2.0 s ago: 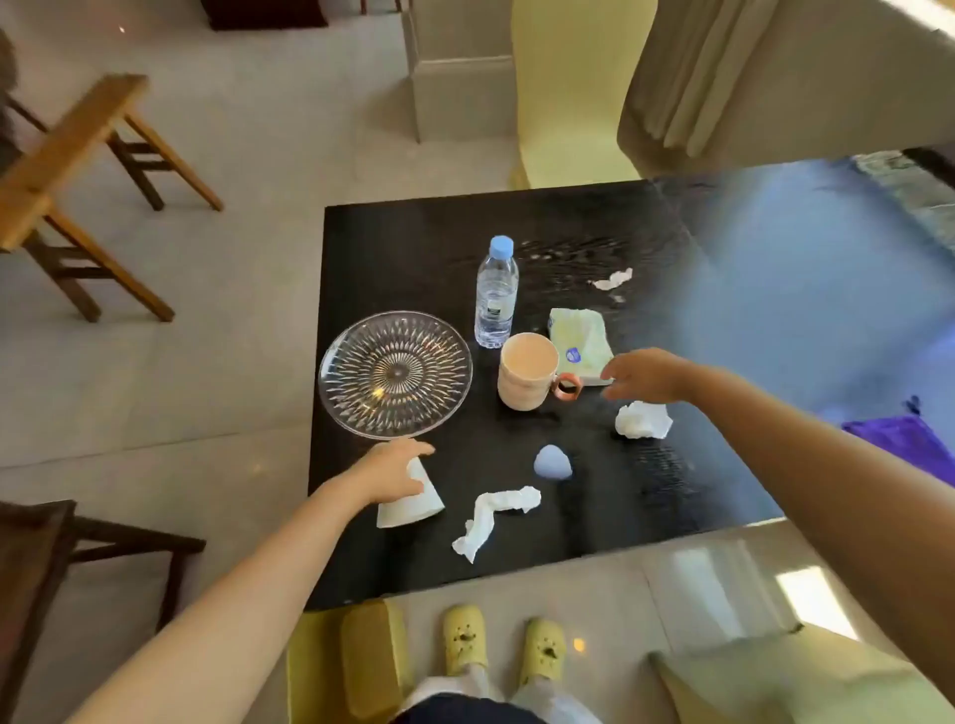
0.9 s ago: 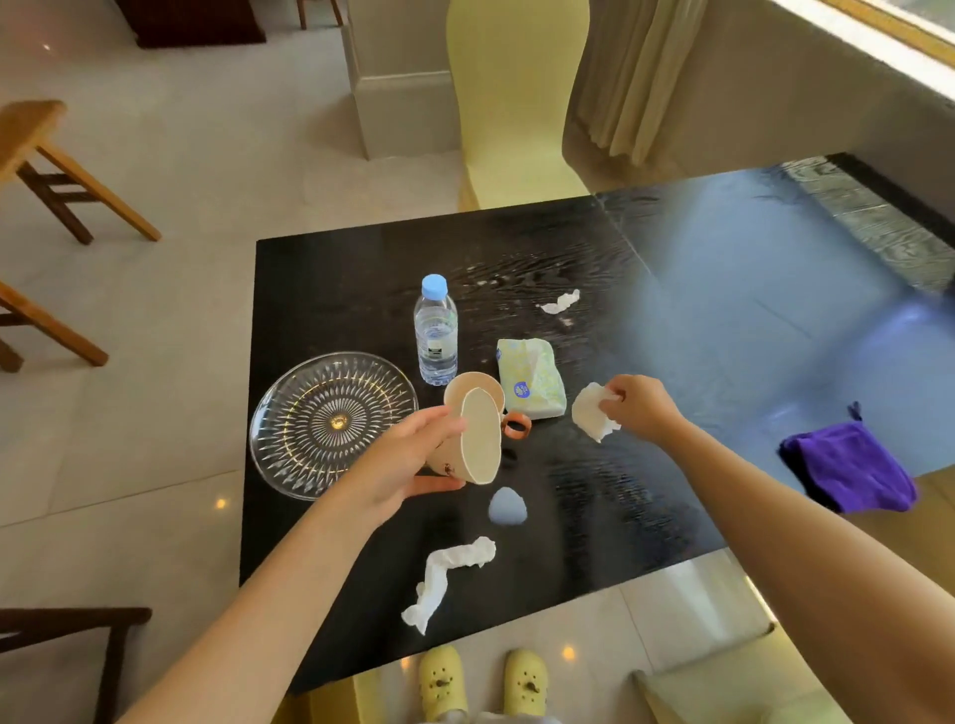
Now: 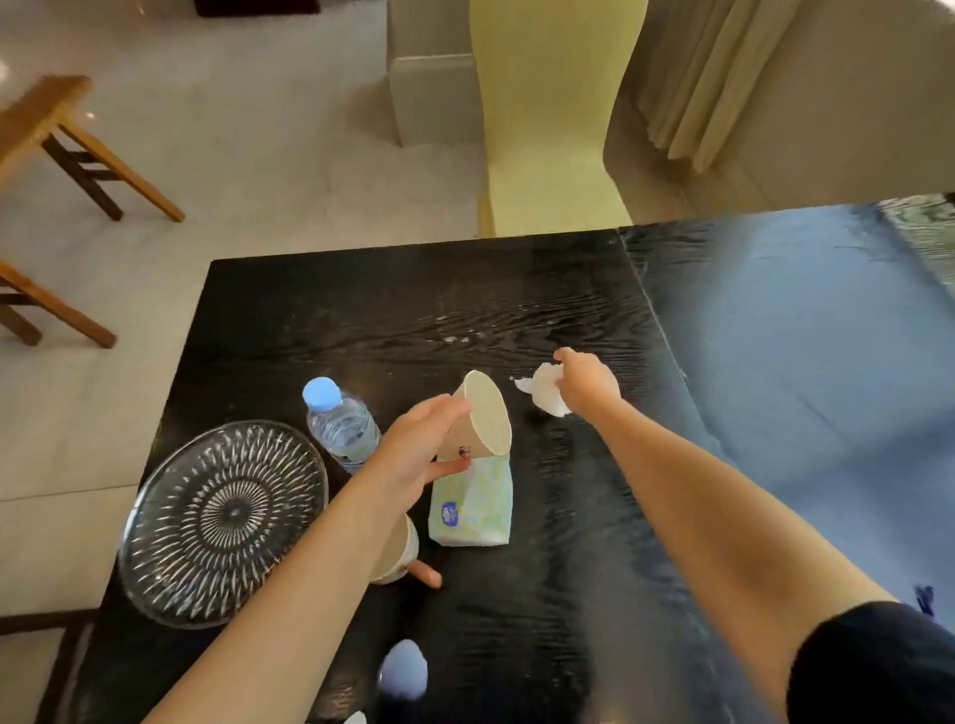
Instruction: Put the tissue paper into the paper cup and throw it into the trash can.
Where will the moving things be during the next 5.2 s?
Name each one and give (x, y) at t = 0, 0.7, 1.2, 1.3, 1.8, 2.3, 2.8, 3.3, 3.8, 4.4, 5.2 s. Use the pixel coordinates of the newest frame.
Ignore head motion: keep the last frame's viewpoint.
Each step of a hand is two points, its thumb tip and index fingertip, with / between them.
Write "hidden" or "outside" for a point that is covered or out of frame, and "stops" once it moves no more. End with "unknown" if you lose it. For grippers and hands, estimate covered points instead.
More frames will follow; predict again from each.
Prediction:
white paper cup: (476, 419) (465, 433) (300, 534) (249, 580) (194, 685) outside outside (202, 723) outside outside outside
crumpled white tissue wad: (549, 390) (558, 419) (281, 524) (227, 591) (189, 708) outside outside hidden hidden hidden hidden
small white tissue scrap: (524, 384) (538, 411) hidden hidden hidden hidden hidden hidden hidden hidden hidden
long twisted white tissue: (355, 718) (355, 718) (355, 718) (355, 718) (355, 718) (355, 718) outside (230, 709) (250, 699) hidden hidden
left hand: (472, 400)/(460, 396) (458, 416)/(454, 411) (273, 518)/(289, 492) (225, 560)/(248, 532) outside/(164, 662) outside outside outside outside outside outside
right hand: (570, 382)/(561, 353) (561, 408)/(565, 407) (309, 499)/(318, 481) (264, 551)/(269, 528) (174, 717)/(166, 675) outside outside/(297, 722) outside outside outside outside

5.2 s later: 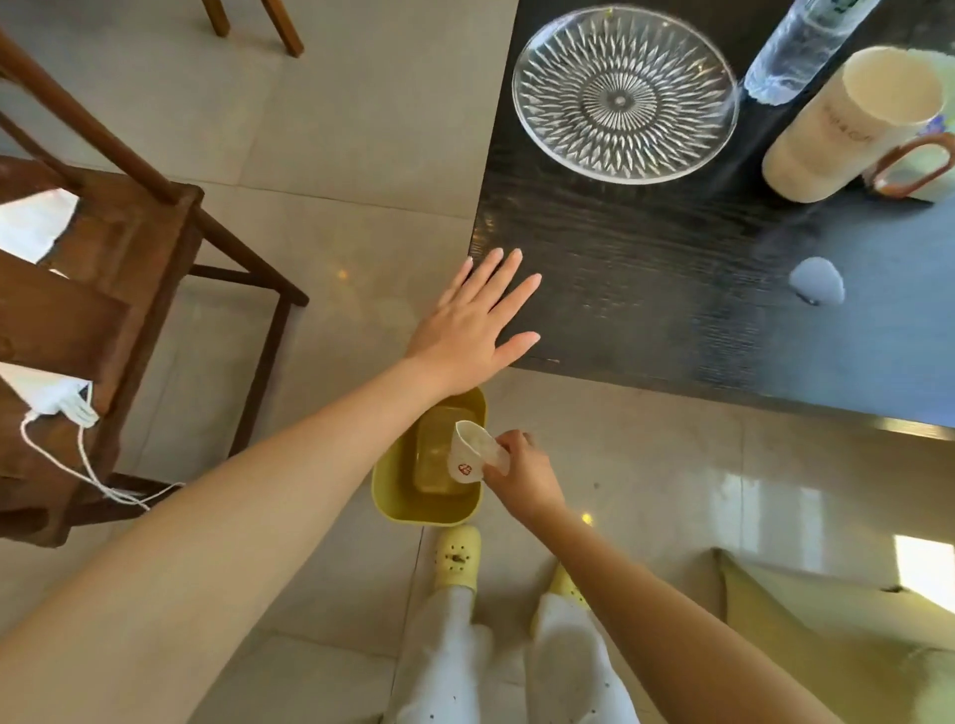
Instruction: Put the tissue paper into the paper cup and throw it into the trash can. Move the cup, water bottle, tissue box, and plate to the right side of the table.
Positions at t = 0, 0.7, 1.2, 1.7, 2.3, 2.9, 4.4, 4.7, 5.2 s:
white paper cup: (475, 452) (463, 430) (463, 430) (463, 430) (463, 430) hidden hidden hidden hidden
beige mug with orange handle: (851, 125) (851, 125) (851, 125) (851, 125) (851, 125) (851, 125) outside outside outside
water bottle with blue cap: (803, 45) (803, 45) (803, 45) (803, 45) (803, 45) (803, 45) (809, 5) outside outside
left hand: (535, 331)/(534, 272) (535, 330)/(538, 272) (535, 333)/(537, 273) (535, 331)/(529, 287) (790, 211)/(736, 194) (885, 173)/(821, 77) (767, 34)/outside outside outside
right hand: (482, 465)/(493, 443) (470, 467)/(484, 434) (470, 443)/(493, 406) (540, 461)/(554, 407) (893, 329)/(874, 308) outside outside outside outside

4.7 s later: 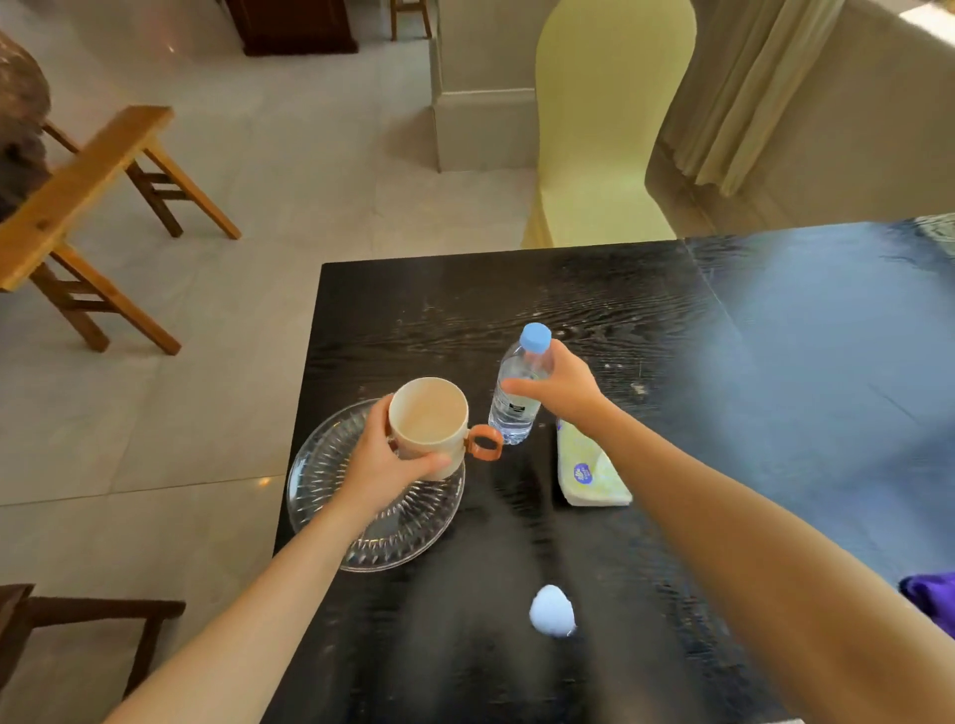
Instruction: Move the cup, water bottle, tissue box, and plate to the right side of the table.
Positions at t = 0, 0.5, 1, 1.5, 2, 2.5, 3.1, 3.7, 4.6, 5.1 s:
beige mug with orange handle: (430, 425) (619, 366) (783, 390) (788, 395) (837, 420) (838, 432) (845, 414) (879, 426) stops
water bottle with blue cap: (521, 387) (726, 341) (888, 359) (867, 366) stops
green soft tissue pack: (591, 466) (591, 466) (591, 466) (591, 466) (591, 466) (591, 466) (592, 448) (585, 447) (561, 439) (501, 458)
left hand: (449, 459)/(405, 392) (646, 396)/(601, 328) (828, 420)/(771, 355) (829, 424)/(781, 359) (877, 452)/(830, 382) (862, 469)/(811, 392) (628, 485)/(578, 433) (609, 481)/(581, 450) (577, 471)/(534, 442) (345, 559)/(312, 554)
right hand: (504, 381)/(526, 353) (733, 328)/(751, 299) (904, 345)/(928, 327) (879, 350)/(903, 339) (915, 426)/(898, 454) (898, 455)/(899, 473) (881, 437)/(874, 461) (911, 451)/(909, 475) (565, 449)/(558, 457) (504, 463)/(524, 442)

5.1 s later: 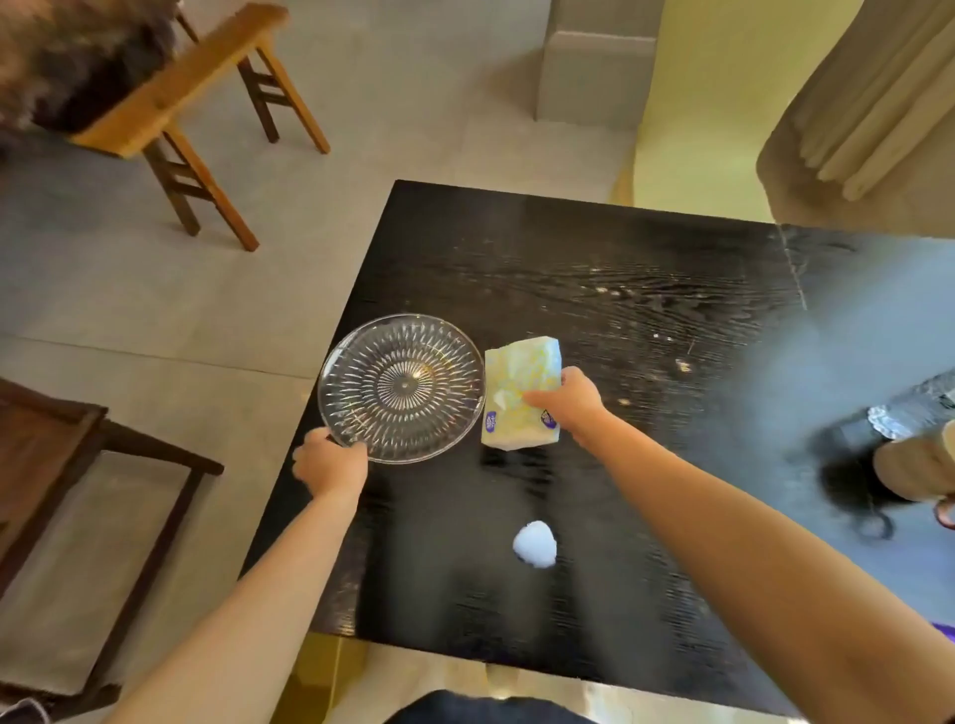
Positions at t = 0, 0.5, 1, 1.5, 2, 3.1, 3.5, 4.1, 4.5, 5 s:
green soft tissue pack: (522, 393) (579, 378) (819, 406) outside outside outside outside stops
clear patterned glass plate: (403, 387) (414, 382) (563, 363) (743, 417) (780, 449) outside outside outside stops
purple cloth: (946, 631) (946, 631) (946, 631) (946, 631) (946, 631) (946, 631) (946, 631) outside outside outside
left hand: (358, 445)/(330, 434) (385, 438)/(383, 428) (521, 394)/(519, 382) (730, 452)/(719, 434) (775, 487)/(766, 473) outside outside outside/(935, 616) outside outside
right hand: (524, 397)/(549, 383) (590, 376)/(604, 372) (824, 404)/(823, 406) outside outside outside outside outside outside outside

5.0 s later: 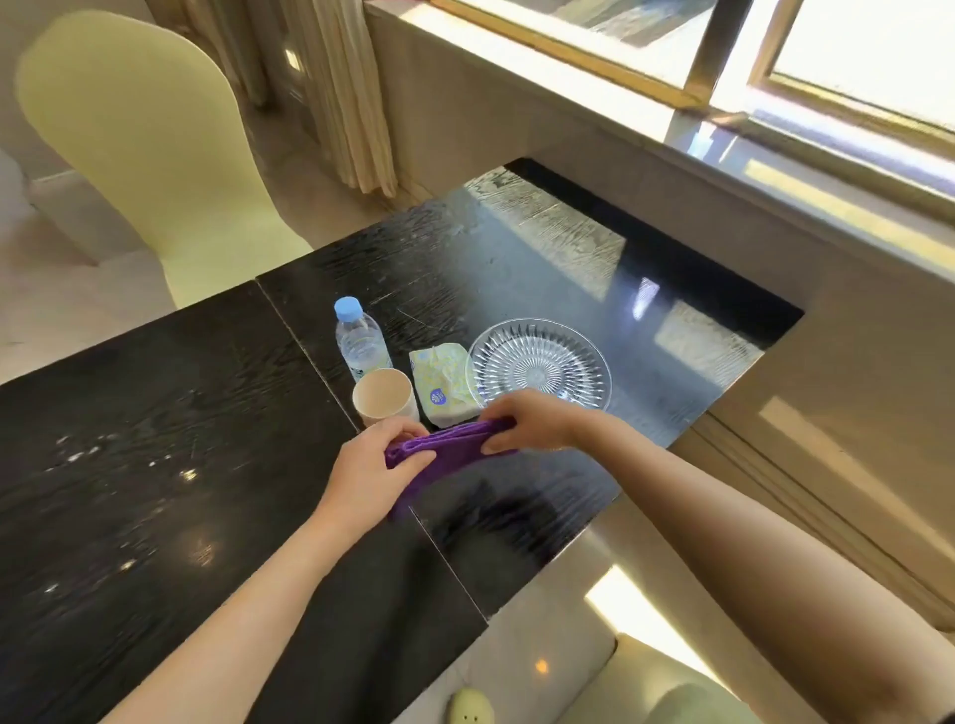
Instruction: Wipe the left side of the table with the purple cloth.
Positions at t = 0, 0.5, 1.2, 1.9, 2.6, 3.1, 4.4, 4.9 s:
purple cloth: (446, 452) (148, 628) outside outside outside outside (158, 572) (35, 633)
left hand: (434, 454)/(436, 438) (122, 655)/(118, 614) outside outside outside outside outside outside
right hand: (485, 447)/(490, 440) (201, 557)/(191, 544) outside outside outside outside (137, 574)/(155, 536) (6, 628)/(31, 588)

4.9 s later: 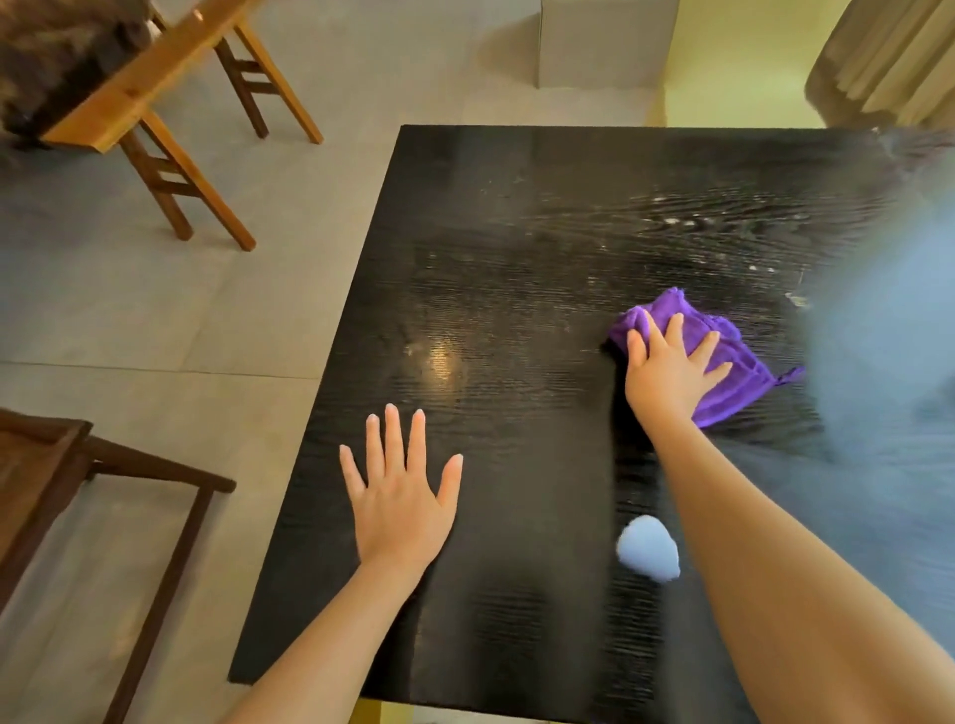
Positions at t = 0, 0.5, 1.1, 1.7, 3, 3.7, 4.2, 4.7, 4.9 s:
purple cloth: (692, 358) (544, 334) (433, 355) (435, 399) (866, 493) (624, 512) (618, 524) (616, 528) (567, 520)
left hand: (455, 457)/(413, 408) (453, 462)/(414, 411) (414, 556)/(388, 504) (412, 554)/(384, 500) (457, 598)/(408, 528) (455, 595)/(407, 527) (410, 593)/(390, 524) (408, 592)/(380, 524) (409, 591)/(382, 524)
right hand: (635, 336)/(644, 315) (485, 318)/(494, 299) (375, 364)/(394, 319) (394, 430)/(387, 388) (838, 515)/(832, 472) (578, 515)/(603, 471) (561, 519)/(592, 471) (573, 513)/(590, 466) (525, 494)/(552, 451)

